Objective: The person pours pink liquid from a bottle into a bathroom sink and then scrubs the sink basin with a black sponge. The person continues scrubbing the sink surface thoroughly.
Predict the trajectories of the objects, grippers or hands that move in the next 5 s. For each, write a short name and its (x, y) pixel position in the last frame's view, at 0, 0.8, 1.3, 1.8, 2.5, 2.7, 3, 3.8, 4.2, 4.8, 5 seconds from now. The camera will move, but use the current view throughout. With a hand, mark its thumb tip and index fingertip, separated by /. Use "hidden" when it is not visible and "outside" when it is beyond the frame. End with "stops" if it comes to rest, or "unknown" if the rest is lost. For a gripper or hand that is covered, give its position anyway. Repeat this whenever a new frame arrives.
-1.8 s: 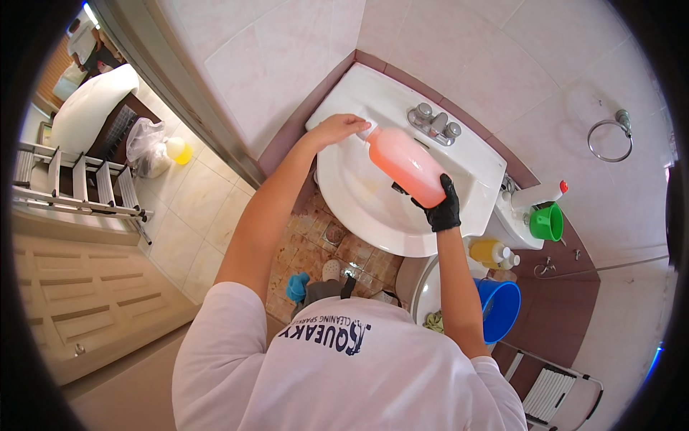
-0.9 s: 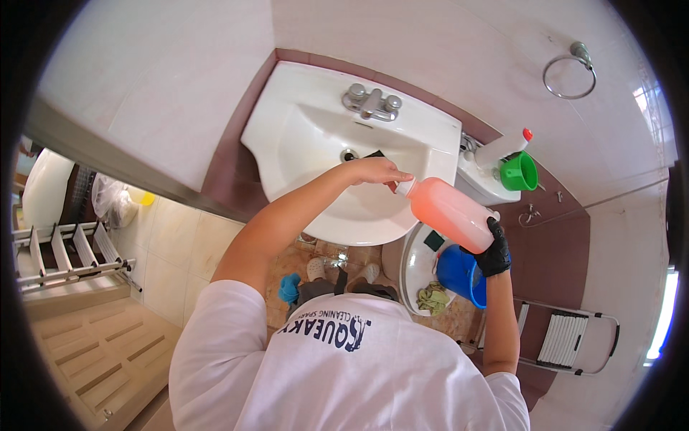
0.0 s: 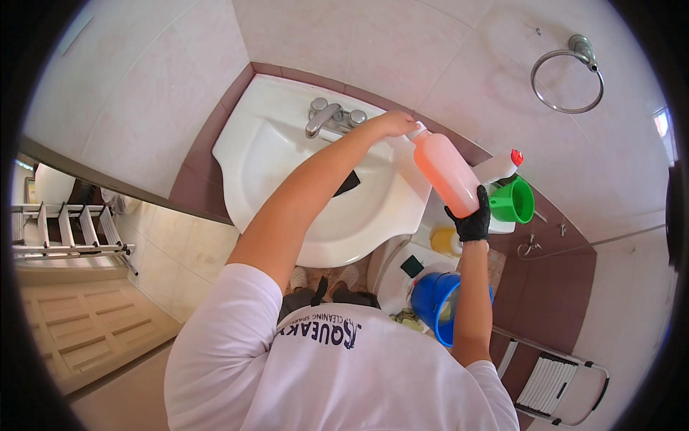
bottle of pink liquid: (446, 172) (403, 231) (314, 164) (293, 114) (284, 136) (284, 157) (290, 187) (373, 266) (372, 253) (319, 172) (301, 150)
left hand: (422, 128)/(415, 128) (354, 199)/(344, 193) (272, 127)/(272, 129) (267, 67)/(269, 81) (251, 99)/(247, 118) (249, 121)/(245, 134) (244, 152)/(250, 156) (337, 214)/(326, 223) (330, 206)/(324, 213) (267, 128)/(271, 140) (261, 98)/(265, 114)
right hand: (483, 188)/(471, 183) (451, 233)/(437, 225) (357, 163)/(346, 162) (317, 108)/(316, 111) (308, 124)/(303, 126) (315, 149)/(307, 151) (329, 183)/(323, 182) (421, 281)/(406, 270) (420, 264)/(405, 255) (367, 171)/(350, 170) (345, 150)/(327, 147)

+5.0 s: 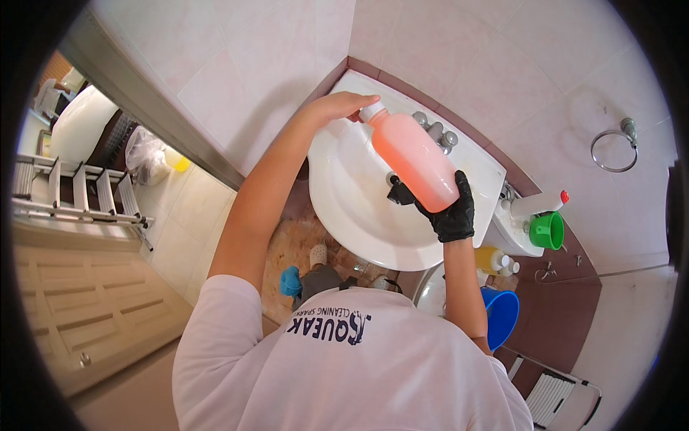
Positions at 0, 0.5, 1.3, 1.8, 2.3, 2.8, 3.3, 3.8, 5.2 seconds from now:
bottle of pink liquid: (415, 161) (457, 111) (460, 108) (506, 155) (492, 142) (480, 135) (491, 158) (481, 146) (472, 175)
left hand: (381, 100)/(372, 115) (422, 52)/(419, 66) (427, 59)/(432, 67) (483, 101)/(484, 109) (473, 94)/(469, 100) (458, 89)/(456, 97) (474, 106)/(466, 117) (466, 93)/(453, 103) (501, 139)/(484, 130)
right hand: (462, 171)/(437, 164) (496, 115)/(476, 113) (498, 113)/(483, 114) (540, 168)/(527, 164) (532, 155)/(517, 151) (523, 148)/(508, 145) (532, 172)/(516, 166) (522, 163)/(506, 157) (497, 204)/(481, 187)

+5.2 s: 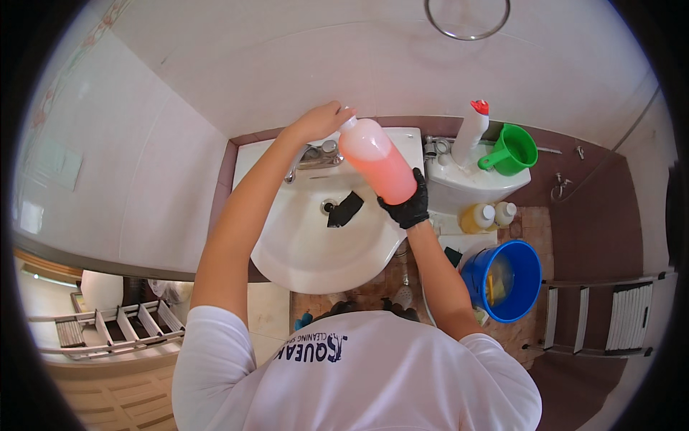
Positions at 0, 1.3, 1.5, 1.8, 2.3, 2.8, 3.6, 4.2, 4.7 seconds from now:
bottle of pink liquid: (377, 161) (454, 235) (442, 242) (437, 222) (438, 219) (428, 217) (438, 212) hidden hidden
left hand: (354, 115)/(344, 117) (464, 219)/(450, 202) (453, 234)/(447, 216) (444, 224)/(433, 207) (441, 214)/(424, 203) (436, 215)/(414, 204) (456, 248)/(457, 239) (277, 270)/(277, 262) (294, 264)/(294, 253)
right hand: (417, 170)/(392, 165) (444, 232)/(451, 210) (433, 250)/(428, 237) (442, 279)/(426, 284) (438, 308)/(431, 304) (436, 301)/(428, 300) (451, 271)/(448, 269) (355, 211)/(364, 193) (361, 208)/(364, 207)

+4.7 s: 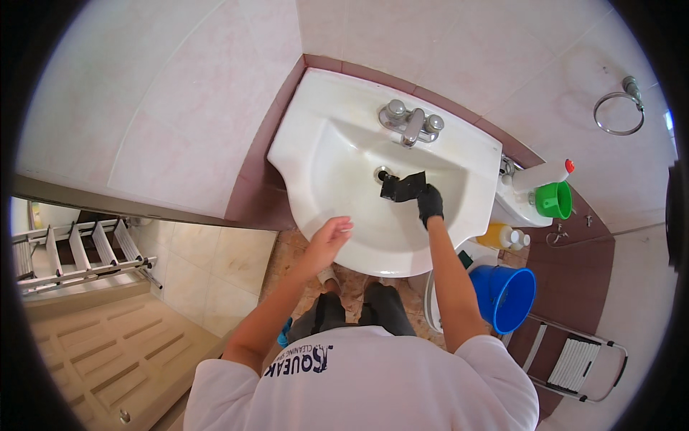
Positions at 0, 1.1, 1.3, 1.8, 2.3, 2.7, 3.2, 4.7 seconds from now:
black scrubbing sponge: (410, 186) (351, 215) (371, 231) (343, 207) (339, 171) (338, 201) (349, 220) (355, 226)
left hand: (345, 233)/(343, 219) (308, 198)/(270, 187) (312, 194)/(275, 185) (314, 194)/(278, 184) (315, 191)/(279, 179) (312, 193)/(277, 182) (313, 193)/(278, 183) (310, 197)/(275, 190)
right hand: (413, 189)/(413, 188) (356, 222)/(348, 216) (374, 240)/(363, 233) (342, 214)/(334, 208) (338, 180)/(334, 176) (341, 201)/(335, 196) (347, 217)/(339, 212) (351, 224)/(345, 219)

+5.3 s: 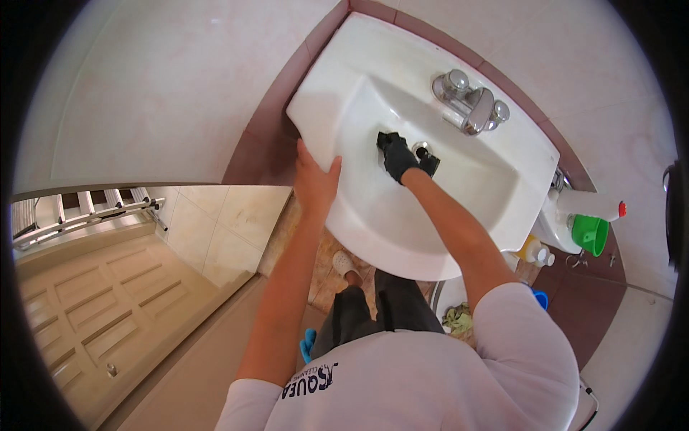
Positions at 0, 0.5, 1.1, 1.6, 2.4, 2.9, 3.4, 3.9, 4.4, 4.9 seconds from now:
black scrubbing sponge: (385, 140) (381, 166) (377, 180) (377, 165) (368, 141) (365, 189) (366, 199) (362, 173) (367, 111) (353, 128)
left hand: (337, 159)/(296, 142) (334, 161)/(293, 146) (336, 161)/(295, 143) (338, 159)/(296, 141) (338, 159)/(298, 141) (333, 161)/(291, 145) (335, 161)/(294, 145) (337, 159)/(296, 145) (327, 151)/(302, 142) (320, 152)/(297, 141)
right hand: (391, 167)/(389, 159) (383, 180)/(376, 171) (381, 190)/(374, 184) (382, 186)/(378, 181) (365, 163)/(355, 154) (364, 194)/(356, 184) (365, 201)/(355, 192) (361, 178)/(352, 169) (362, 119)/(359, 107) (351, 137)/(346, 124)

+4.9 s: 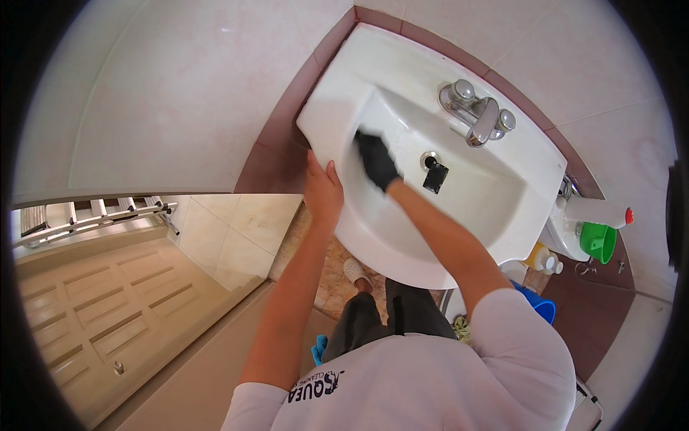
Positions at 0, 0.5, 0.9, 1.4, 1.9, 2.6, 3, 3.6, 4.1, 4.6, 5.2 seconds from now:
black scrubbing sponge: (363, 139) (371, 102) (387, 119) (397, 144) (371, 180) (391, 140) (385, 140) (367, 199) (367, 173) (387, 120) (375, 174)
right hand: (361, 147)/(356, 135) (366, 112)/(371, 94) (380, 137)/(383, 112) (394, 159)/(393, 148) (370, 187)/(363, 177) (391, 160)/(389, 149) (385, 155)/(380, 142) (371, 207)/(359, 193) (370, 182)/(360, 170) (381, 138)/(376, 121) (373, 185)/(370, 171)

